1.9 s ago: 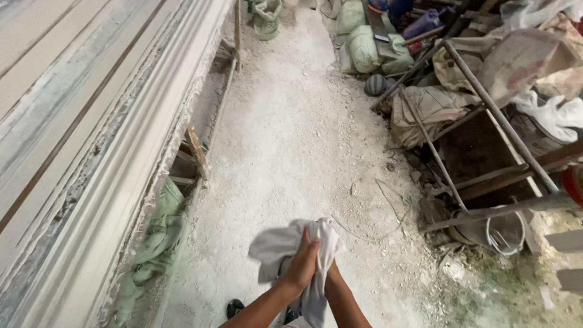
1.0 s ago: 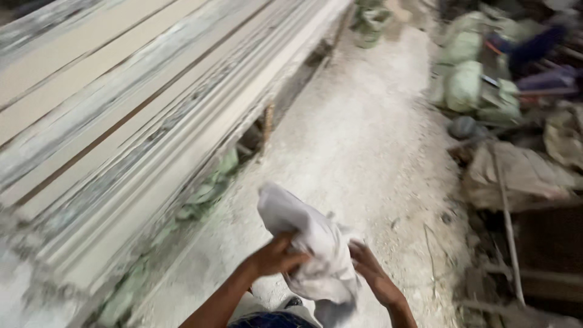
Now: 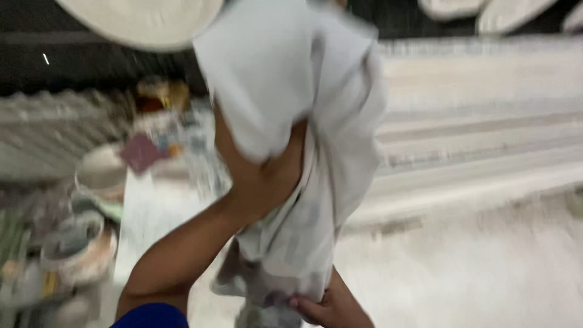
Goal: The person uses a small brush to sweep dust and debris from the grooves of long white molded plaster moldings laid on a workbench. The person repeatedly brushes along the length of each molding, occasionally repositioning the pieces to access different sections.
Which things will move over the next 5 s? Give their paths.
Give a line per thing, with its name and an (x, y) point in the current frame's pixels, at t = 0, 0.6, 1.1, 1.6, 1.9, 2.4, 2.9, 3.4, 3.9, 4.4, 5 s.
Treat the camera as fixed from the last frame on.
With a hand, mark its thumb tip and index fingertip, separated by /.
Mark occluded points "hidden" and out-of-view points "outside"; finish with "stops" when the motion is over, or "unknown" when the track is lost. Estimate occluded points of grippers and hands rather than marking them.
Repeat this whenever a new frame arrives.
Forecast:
light grey cloth: (291, 155) (279, 57) outside hidden hidden hidden hidden hidden hidden hidden hidden
metal putty knife: hidden hidden hidden hidden hidden (109, 169) (119, 280) (101, 310) (217, 300) (231, 292) (230, 285)
right hand: (302, 296)/(314, 248) (354, 195)/(365, 178) (348, 217)/(344, 212) (298, 232)/(292, 227) (278, 256)/(276, 250) (251, 260)/(250, 253) (238, 255)/(234, 251) (233, 254)/(226, 254) (216, 271)/(213, 266) (234, 256)/(236, 256) (239, 254)/(236, 239)

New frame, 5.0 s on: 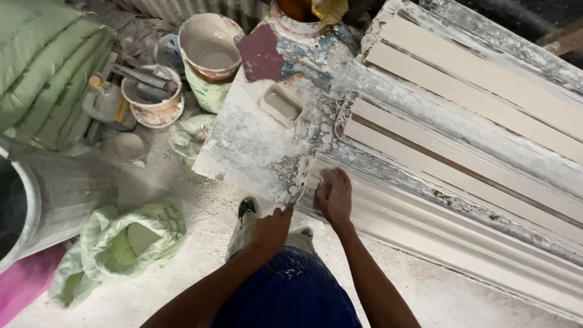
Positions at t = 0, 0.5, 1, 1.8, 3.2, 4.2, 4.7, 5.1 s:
metal putty knife: (295, 201) (299, 191) (314, 183) (299, 172) (296, 171) (254, 197) (272, 189) (274, 179)
left hand: (279, 226)/(287, 203) (290, 208)/(290, 203) (311, 198)/(308, 201) (295, 184)/(292, 184) (293, 182)/(290, 179) (238, 214)/(255, 197) (256, 208)/(269, 193) (261, 198)/(272, 185)
right hand: (322, 186)/(329, 172) (318, 182)/(322, 180) (320, 179)/(324, 176) (313, 173)/(315, 160) (315, 171)/(317, 161) (313, 173)/(315, 171) stops

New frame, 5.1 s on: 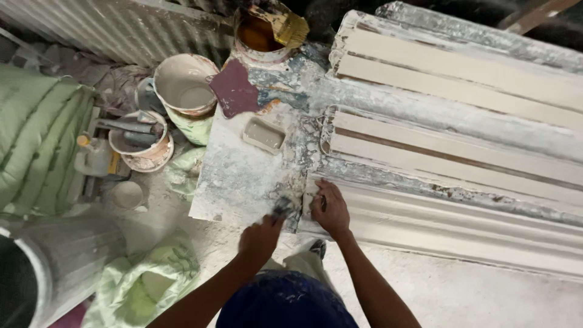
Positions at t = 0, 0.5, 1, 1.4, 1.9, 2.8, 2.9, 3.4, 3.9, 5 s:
metal putty knife: (280, 210) (285, 186) (232, 197) (185, 182) (182, 201) (229, 190) (230, 182) (140, 190) (266, 204) (286, 188)
left hand: (272, 232)/(279, 217) (281, 204)/(279, 199) (237, 206)/(232, 197) (194, 186)/(196, 185) (197, 208)/(175, 196) (220, 187)/(228, 189) (219, 198)/(224, 199) (137, 203)/(132, 203) (272, 223)/(268, 223) (273, 197)/(271, 188)
right hand: (317, 197)/(319, 195) (319, 196)/(319, 184) (311, 198)/(314, 189) (298, 206)/(302, 186) (296, 219)/(294, 196) (312, 231)/(308, 221) (321, 226)/(317, 217) (313, 225)/(308, 219) (293, 241)/(290, 213) (289, 199)/(284, 187)

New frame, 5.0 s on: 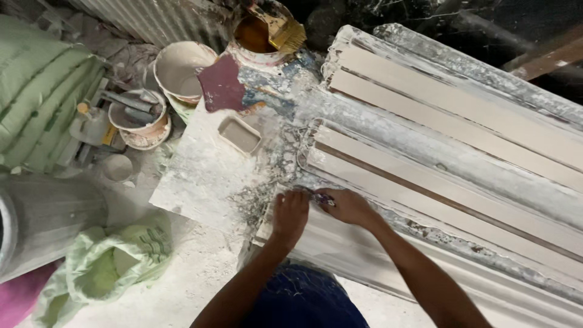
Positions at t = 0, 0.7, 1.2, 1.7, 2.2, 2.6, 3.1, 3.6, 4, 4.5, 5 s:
metal putty knife: (314, 194) (307, 160) (343, 182) (369, 197) (375, 193) (409, 209) (446, 233) (473, 246) (467, 238) (516, 271) (574, 308)
left hand: (299, 200)/(298, 190) (293, 155)/(298, 151) (329, 171)/(340, 167) (362, 187)/(366, 183) (369, 186)/(372, 181) (404, 205)/(404, 198) (431, 220)/(434, 217) (467, 238)/(466, 232) (460, 230)/(458, 227) (508, 265)/(507, 262) (565, 301)/(562, 297)
right hand: (316, 205)/(312, 192) (346, 226)/(378, 226) (353, 239)/(393, 241) (356, 241)/(397, 245) (361, 236)/(396, 241) (410, 252)/(440, 258) (418, 255)/(447, 261) (420, 255)/(447, 265) (463, 278)/(485, 286) (502, 303)/(526, 308) outside

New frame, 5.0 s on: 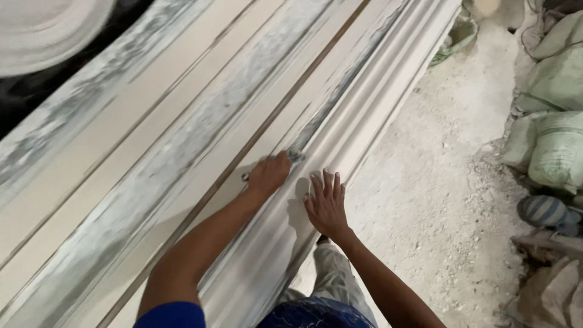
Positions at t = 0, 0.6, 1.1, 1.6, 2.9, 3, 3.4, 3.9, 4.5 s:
metal putty knife: (291, 158) (333, 106) (393, 49) (420, 27) outside outside outside outside outside
left hand: (283, 164)/(279, 164) (323, 111)/(321, 111) (385, 55)/(382, 51) (410, 37)/(407, 32) (442, 2)/outside outside (438, 5)/(436, 0) outside outside
right hand: (307, 198)/(314, 177) (378, 119)/(382, 104) (430, 74)/(429, 65) (460, 46)/(460, 35) (490, 14)/(478, 21) (487, 16)/(477, 24) (483, 22)/(473, 30) (482, 34)/(473, 42) (493, 3)/(478, 0)

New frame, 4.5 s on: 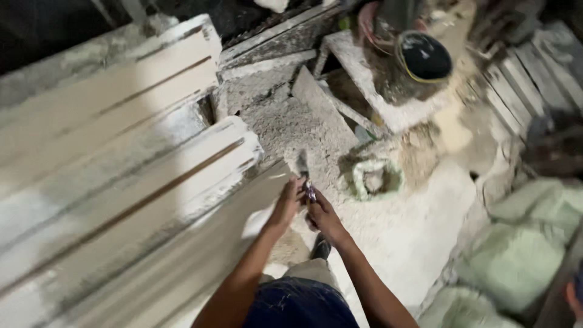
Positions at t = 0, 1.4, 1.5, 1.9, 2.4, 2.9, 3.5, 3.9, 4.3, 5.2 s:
metal putty knife: (305, 177) (319, 175) (321, 171) (330, 171) (345, 203) (335, 180) (337, 188) (329, 171) (364, 214) (319, 188)
left hand: (291, 179)/(303, 180) (284, 188)/(275, 179) (285, 188)/(275, 180) (284, 189)/(274, 178) (285, 190)/(276, 178) (286, 190)/(277, 179) (286, 191)/(277, 179) (287, 192)/(277, 181) (288, 191)/(278, 180) (290, 190)/(272, 176)
right hand: (311, 203)/(307, 186) (333, 179)/(328, 174) (336, 179)/(330, 175) (345, 180)/(339, 174) (354, 206)/(349, 199) (344, 187)/(337, 183) (349, 196)/(341, 188) (340, 178)/(333, 174) (377, 217)/(369, 212) (333, 196)/(328, 195)

